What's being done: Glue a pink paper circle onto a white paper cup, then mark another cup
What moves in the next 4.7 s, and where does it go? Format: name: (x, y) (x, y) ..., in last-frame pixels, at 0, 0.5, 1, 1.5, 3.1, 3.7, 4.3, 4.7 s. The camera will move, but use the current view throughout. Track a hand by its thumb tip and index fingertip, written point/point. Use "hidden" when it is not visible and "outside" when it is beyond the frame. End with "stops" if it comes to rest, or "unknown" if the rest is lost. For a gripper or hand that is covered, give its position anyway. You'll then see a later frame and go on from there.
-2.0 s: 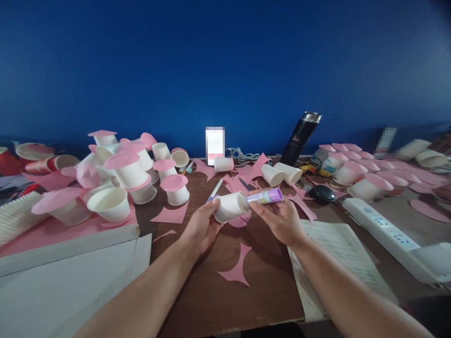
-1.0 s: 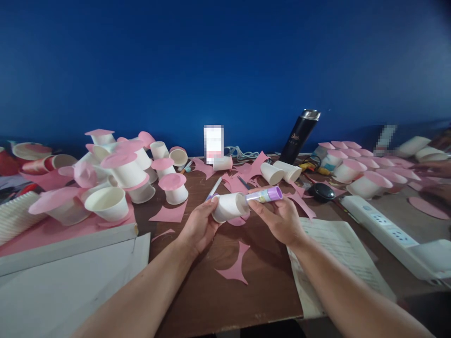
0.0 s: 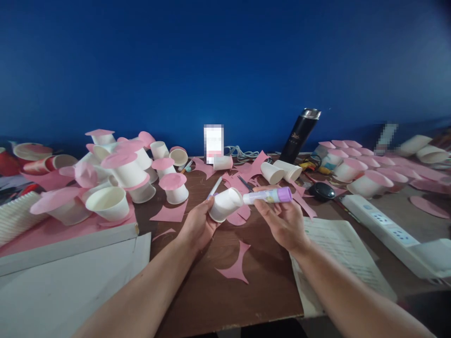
white paper cup: (226, 204) (227, 206) (226, 206) (226, 205) (231, 193) (231, 202) stops
purple and white glue stick: (268, 196) (262, 199) (258, 204) (258, 204) (270, 188) stops
left hand: (214, 196)/(219, 193) (217, 196)/(222, 194) (216, 197)/(222, 194) (216, 196)/(222, 196) (230, 205)/(236, 200) stops
right hand: (257, 202)/(255, 192) (250, 204)/(249, 196) (247, 211)/(245, 201) (248, 211)/(245, 201) (268, 186)/(262, 187) (264, 189)/(259, 191) (258, 196)/(255, 191) (259, 193)/(257, 189)

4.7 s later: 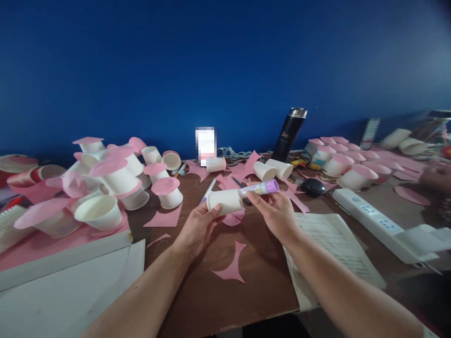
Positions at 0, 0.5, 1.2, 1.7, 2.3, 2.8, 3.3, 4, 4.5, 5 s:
white paper cup: (225, 202) (220, 207) (201, 197) (206, 196) (209, 199) (211, 200) (215, 202) (214, 206) (211, 205) (209, 206)
purple and white glue stick: (259, 189) (255, 193) (233, 181) (245, 185) (239, 188) (248, 185) (247, 182) (247, 183) (243, 188) (240, 191)
left hand: (222, 204)/(227, 198) (219, 203)/(225, 197) (198, 192)/(203, 188) (203, 193)/(203, 189) (209, 197)/(209, 187) (209, 200)/(210, 187) (214, 204)/(215, 191) (206, 196)/(210, 193) stops
right hand: (250, 192)/(247, 189) (245, 199)/(244, 196) (224, 190)/(225, 183) (237, 188)/(237, 190) (233, 192)/(235, 190) (239, 189)/(239, 187) (240, 187)/(241, 184) (239, 188)/(239, 184) (233, 195)/(235, 190) (230, 198)/(232, 193)

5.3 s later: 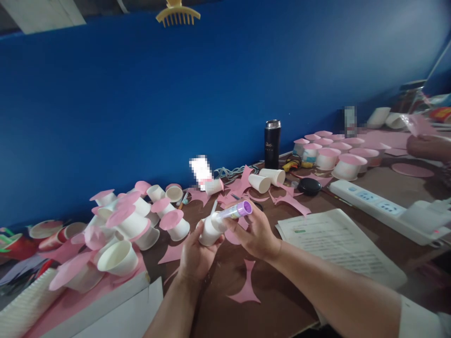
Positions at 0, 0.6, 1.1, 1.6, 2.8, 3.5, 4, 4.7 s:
white paper cup: (211, 229) (210, 232) (209, 232) (212, 232) (209, 230) (205, 228) (194, 225) (191, 221)
purple and white glue stick: (235, 211) (230, 212) (230, 217) (234, 208) (234, 209) (232, 210) (244, 193) (230, 210)
left hand: (203, 220)/(209, 217) (205, 222)/(208, 220) (203, 221)/(207, 219) (203, 221)/(205, 221) (201, 220)/(203, 219) (198, 220)/(198, 219) (187, 218)/(190, 215) (190, 218)/(190, 214)
right hand: (227, 221)/(227, 213) (223, 221)/(225, 216) (223, 228)/(224, 221) (226, 216)/(227, 209) (226, 216)/(229, 213) (224, 218)/(226, 216) (239, 194)/(239, 200) (226, 212)/(226, 214)

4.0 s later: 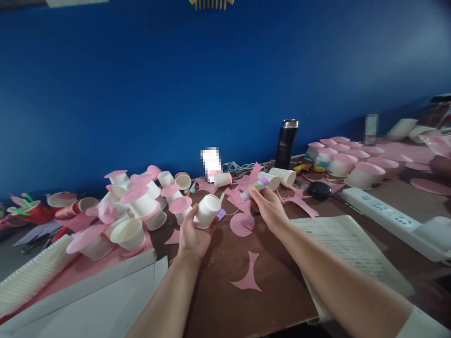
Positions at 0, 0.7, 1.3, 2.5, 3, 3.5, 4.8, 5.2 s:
white paper cup: (206, 211) (203, 207) (228, 232) (223, 238) stops
purple and white glue stick: (256, 188) (241, 202) (250, 194) (248, 193) (243, 199) (238, 207) (250, 190) (254, 191)
purple glue stick cap: (221, 214) (221, 214) (221, 214) (219, 215) (217, 210) (217, 209) (234, 202) (240, 198)
left hand: (198, 204)/(200, 202) (200, 205)/(200, 202) (221, 222)/(224, 221) (221, 218)/(221, 213) (220, 215)/(218, 204) (220, 215)/(218, 204) (219, 215)/(214, 196) (226, 252)/(214, 201)
right hand: (251, 188)/(249, 194) (237, 203)/(236, 205) (247, 194)/(241, 190) (244, 196)/(244, 197) (238, 204)/(236, 197) (232, 215)/(230, 200) (243, 195)/(247, 200) unknown

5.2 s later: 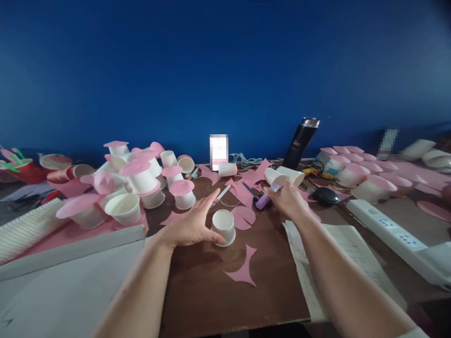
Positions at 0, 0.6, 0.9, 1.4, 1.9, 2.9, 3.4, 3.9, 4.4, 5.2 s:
pink paper circle: (243, 218) (243, 217) (250, 194) (227, 191) (225, 195) (223, 197) (223, 198) (223, 199) stops
left hand: (226, 242)/(219, 189) (223, 248)/(223, 196) (222, 229)/(218, 187) (223, 201)/(223, 200) (221, 202)/(222, 202) (222, 201)/(223, 203) (224, 205)/(225, 203) (225, 206)/(225, 204) (223, 204)/(223, 206) (223, 203)/(221, 205)

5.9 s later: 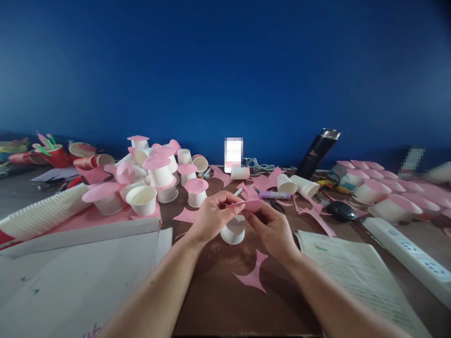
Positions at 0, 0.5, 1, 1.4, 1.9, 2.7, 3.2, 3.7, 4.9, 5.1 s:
pink paper circle: (246, 205) (246, 209) (254, 211) (243, 204) (240, 213) (237, 217) stops
left hand: (245, 204)/(244, 207) (242, 211)/(249, 201) (237, 196)/(232, 213) (233, 197)/(225, 206) (232, 205)/(224, 212) (231, 210)/(224, 215) (231, 213)/(226, 216) (232, 213)/(225, 216) (236, 221)/(228, 217) (237, 222)/(228, 217)
right hand: (246, 211)/(243, 209) (256, 210)/(252, 209) (270, 208)/(264, 202) (263, 201)/(261, 195) (251, 205)/(254, 218) (246, 211)/(250, 222) (245, 213)/(250, 223) (245, 214)/(249, 223) (243, 217)/(245, 222) (241, 220)/(241, 220)

